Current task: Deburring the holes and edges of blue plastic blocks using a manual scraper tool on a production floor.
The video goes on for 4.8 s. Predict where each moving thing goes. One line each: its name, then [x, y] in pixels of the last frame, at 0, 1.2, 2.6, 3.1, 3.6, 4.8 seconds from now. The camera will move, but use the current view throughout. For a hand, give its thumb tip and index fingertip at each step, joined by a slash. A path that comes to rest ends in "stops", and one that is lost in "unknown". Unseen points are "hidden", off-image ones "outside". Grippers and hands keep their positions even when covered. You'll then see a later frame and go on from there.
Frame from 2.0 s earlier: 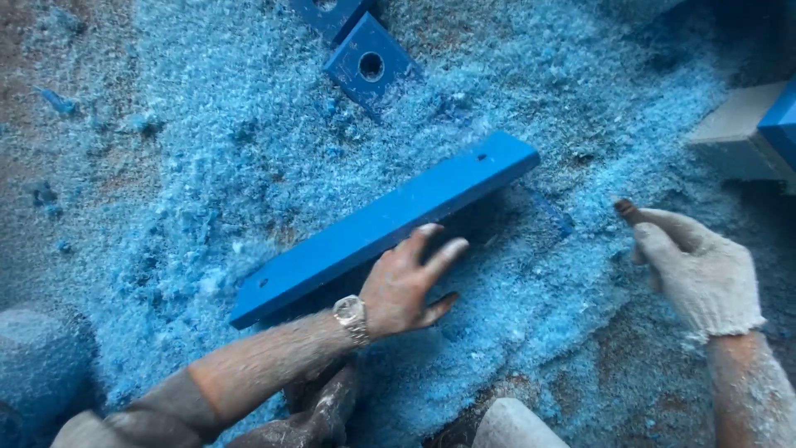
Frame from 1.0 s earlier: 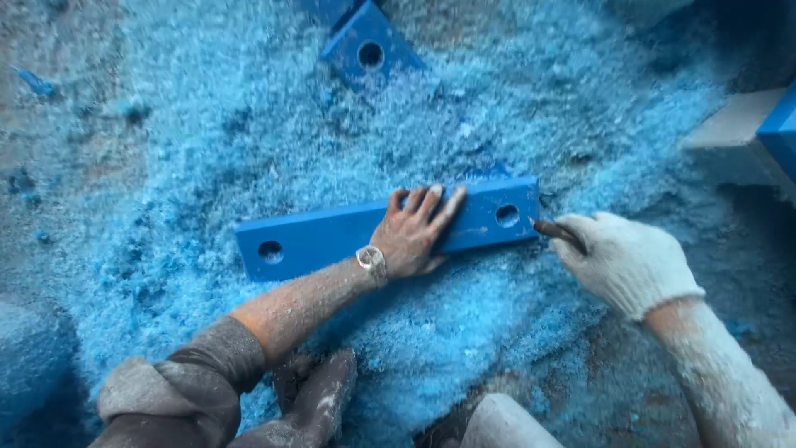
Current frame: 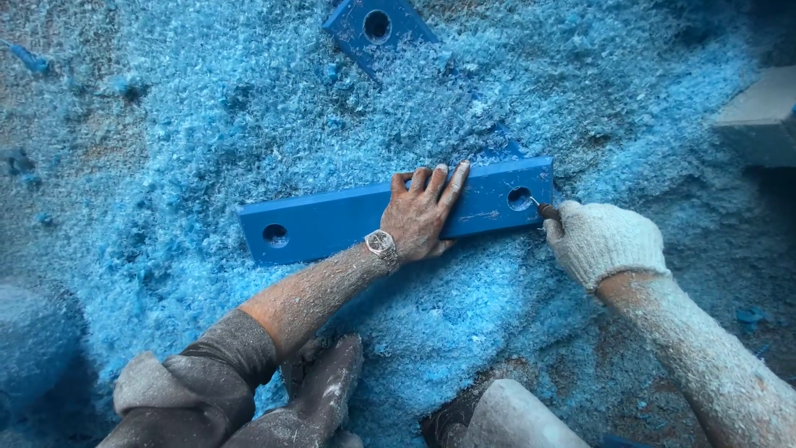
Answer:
blue plastic block with two holes: [397, 212] [404, 210] [456, 288] [628, 352] outside hidden
blue plastic block with two holes: [450, 102] [450, 102] [450, 102] [450, 102] [450, 102] [468, 122]
wooden-handled deburring scraper: [549, 213] [547, 187] [544, 316] [565, 395] hidden hidden
left hand: [449, 240]/[464, 162] [451, 239]/[468, 164] [483, 293]/[494, 240] [674, 382]/[659, 345] [561, 257]/[538, 250] [420, 144]/[467, 103]
right hand: [553, 222]/[573, 232] [548, 189]/[572, 199] [529, 327]/[519, 314] [598, 365]/[571, 355] outside [764, 301]/[738, 306]

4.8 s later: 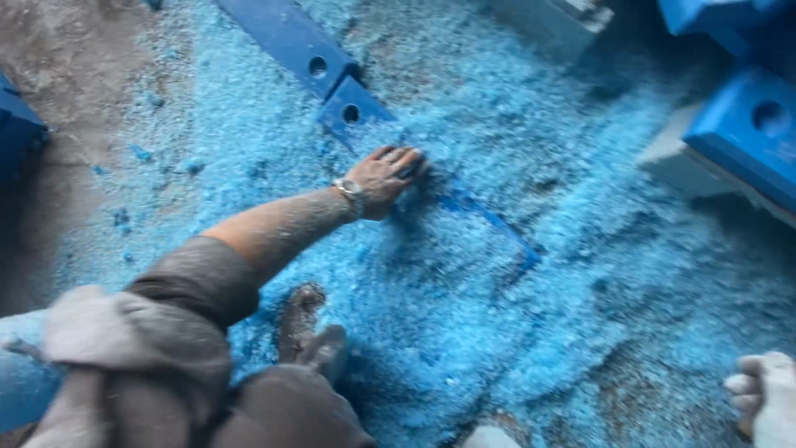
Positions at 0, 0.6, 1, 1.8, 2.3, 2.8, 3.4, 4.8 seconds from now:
blue plastic block with two holes: [429, 180] [424, 257] [435, 239] [400, 174] stops
wooden-handled deburring scraper: hidden [645, 304] [647, 325] [531, 167] [519, 134] [540, 139] [514, 169] [513, 143]
left hand: [392, 200]/[425, 166] [421, 228]/[436, 240] [387, 273]/[413, 210] [444, 202]/[441, 122] stops
right hand: [756, 350]/[733, 358] [615, 305]/[622, 318] [617, 324]/[635, 344] [531, 174]/[545, 178] [522, 136]/[546, 139] [539, 143]/[562, 146] [513, 174]/[538, 190] [509, 149]/[537, 149]

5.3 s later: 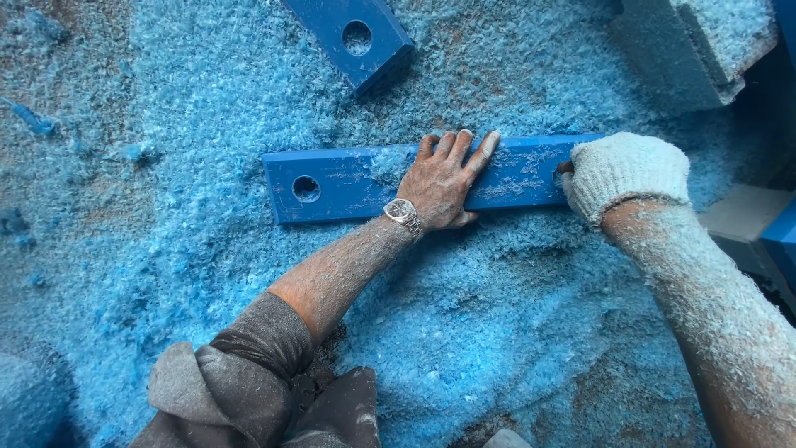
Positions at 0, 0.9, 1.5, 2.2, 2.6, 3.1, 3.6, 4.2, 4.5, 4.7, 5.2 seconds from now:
blue plastic block with two holes: [433, 178] [435, 178] [435, 177] [436, 176] [437, 176] [435, 177] [434, 177] [432, 178] [435, 178] [433, 175] [420, 161]
wooden-handled deburring scraper: [566, 168] [615, 205] [580, 174] [588, 157] [595, 189] [601, 183] [602, 201] [571, 204] [562, 187] [636, 134] [680, 203]
left hand: [472, 215]/[494, 131] [471, 213]/[494, 129] [473, 215]/[495, 130] [473, 214]/[496, 129] [473, 214]/[495, 128] [472, 213]/[494, 129] [471, 216]/[493, 129] [473, 216]/[494, 132] [473, 216]/[496, 132] [472, 212]/[493, 128] [457, 119]/[390, 95]
right hand: [572, 172]/[594, 182] [608, 201]/[634, 227] [583, 177]/[607, 183] [597, 161]/[620, 173] [597, 180]/[626, 194] [602, 182]/[621, 187] [600, 209]/[622, 216] [572, 209]/[592, 231] [562, 191]/[583, 218] [634, 154]/[643, 159] [687, 221]/[688, 210]

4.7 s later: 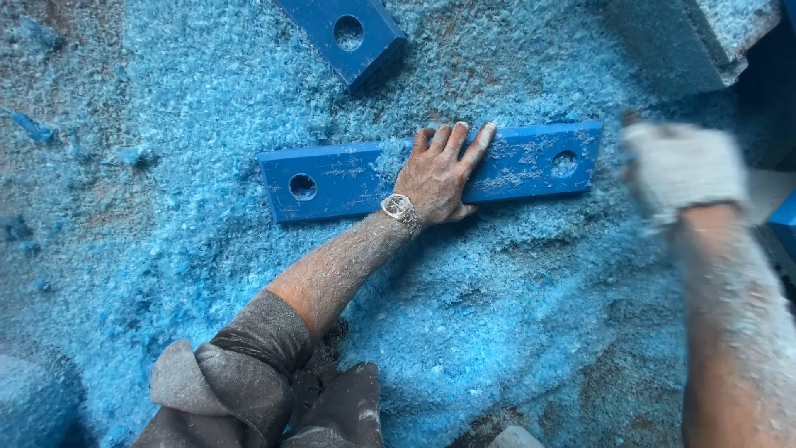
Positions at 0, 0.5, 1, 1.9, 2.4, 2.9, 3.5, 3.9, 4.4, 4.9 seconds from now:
blue plastic block with two holes: [430, 171] [435, 154] [419, 196] [420, 217] [408, 215] stops
wooden-handled deburring scraper: [632, 122] [679, 190] [619, 200] [558, 192] [557, 179] [558, 170] [557, 201] [530, 197] [551, 166] [545, 182]
left hand: [471, 207]/[489, 121] [449, 112]/[384, 91] [474, 259]/[474, 212] [475, 231]/[470, 144] [472, 233]/[472, 145] [471, 232]/[471, 145] [472, 230]/[472, 147] stops
right hand: [630, 142]/[640, 147] [686, 208]/[688, 197] [627, 220]/[630, 207] [560, 200]/[585, 201] [569, 188]/[583, 183] [567, 176]/[584, 184] [558, 209]/[582, 228] [544, 222]/[555, 218] [559, 174]/[574, 177] [550, 188]/[568, 200]

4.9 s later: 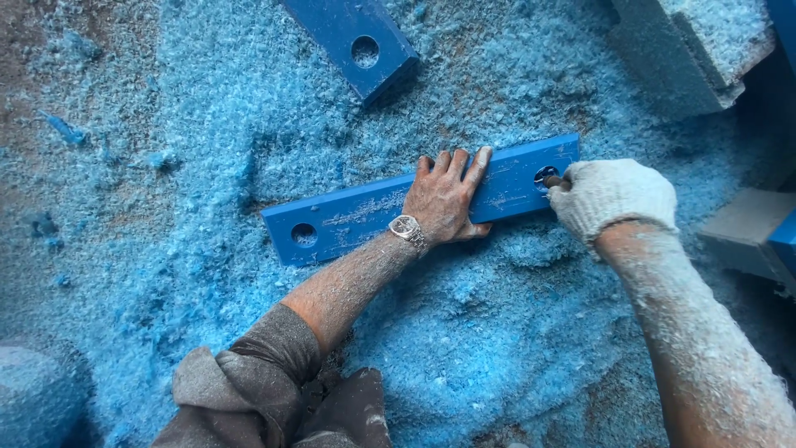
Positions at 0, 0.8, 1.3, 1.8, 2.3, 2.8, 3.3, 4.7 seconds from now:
blue plastic block with two holes: [423, 199] [432, 176] stops
blue plastic block with two holes: [348, 37] [348, 37] [349, 9] [305, 20] [275, 105] [418, 210] [425, 198] [417, 191]
wooden-handled deburring scraper: [556, 182] [600, 195] [550, 149] [542, 259] [534, 250] [611, 214] [567, 184] [546, 195]
left hand: [488, 228]/[486, 146] [499, 197]/[475, 134] outside [283, 19]/[286, 9] [305, 135]/[255, 51] [389, 260]/[421, 196] [431, 235]/[453, 158] [428, 232]/[452, 155]
right hand: [560, 187]/[579, 199] [603, 200]/[608, 204] [528, 162]/[550, 166] [528, 276]/[528, 272] [525, 266]/[528, 257] [611, 235]/[611, 213] [568, 192]/[583, 189] [546, 203]/[561, 213]

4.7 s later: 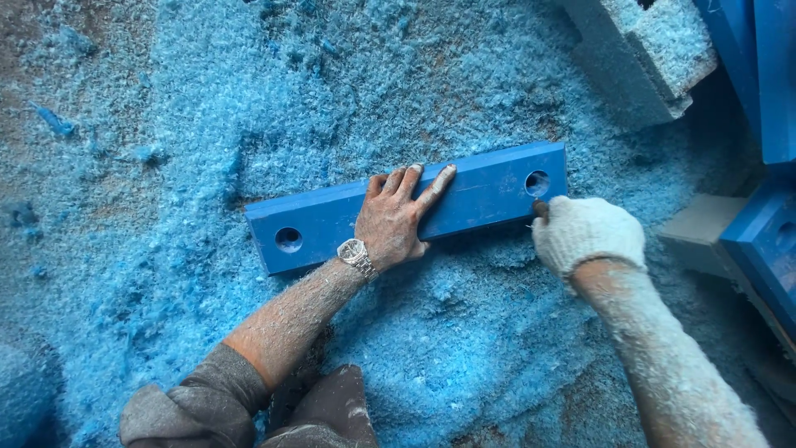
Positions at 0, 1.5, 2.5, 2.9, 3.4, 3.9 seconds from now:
wooden-handled deburring scraper: [541, 209] [641, 203] [564, 189] [572, 185] [530, 213] [554, 171]
left hand: [423, 241]/[448, 166] [422, 284]/[398, 261] [453, 241]/[465, 169] stops
right hand: [541, 218]/[556, 227] [653, 216]/[652, 205] [566, 195]/[588, 199] [574, 193]/[593, 194] [536, 226]/[547, 227] [553, 169]/[582, 181]

